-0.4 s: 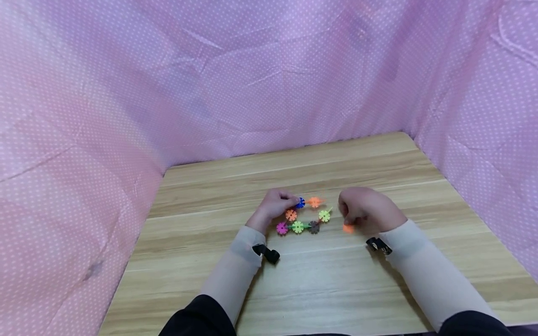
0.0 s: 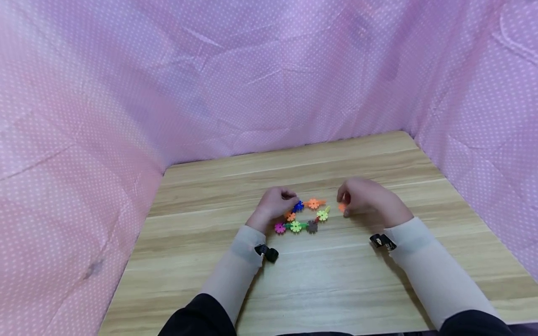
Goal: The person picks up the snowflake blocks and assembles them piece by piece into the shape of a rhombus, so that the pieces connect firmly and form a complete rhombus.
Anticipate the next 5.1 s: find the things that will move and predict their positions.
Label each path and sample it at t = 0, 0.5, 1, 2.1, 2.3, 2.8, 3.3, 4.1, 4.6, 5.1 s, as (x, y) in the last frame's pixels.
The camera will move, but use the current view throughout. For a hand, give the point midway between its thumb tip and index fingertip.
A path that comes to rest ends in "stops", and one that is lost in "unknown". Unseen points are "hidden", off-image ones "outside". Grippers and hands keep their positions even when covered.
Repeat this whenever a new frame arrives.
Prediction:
multicolored snowflake block assembly: (303, 216) (304, 217) (303, 217) (300, 222) (301, 221) (304, 221) (306, 221) (317, 225) stops
orange snowflake block: (342, 207) (333, 198) (327, 200) (325, 206) hidden hidden hidden (318, 197) (314, 197) (311, 200)
left hand: (298, 201) (307, 207) (306, 207) (294, 211) (295, 216) (301, 215) (300, 214) (302, 198) (308, 198) (309, 201)
right hand: (341, 208) (335, 197) (330, 200) (321, 201) (317, 205) (317, 209) (314, 201) (327, 210) (320, 209) (317, 210)

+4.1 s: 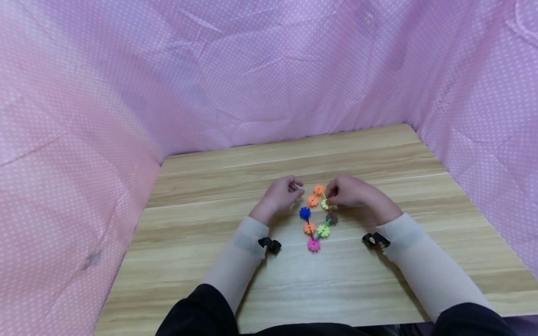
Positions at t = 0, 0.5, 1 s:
right hand: (328, 203) (320, 202) (317, 203)

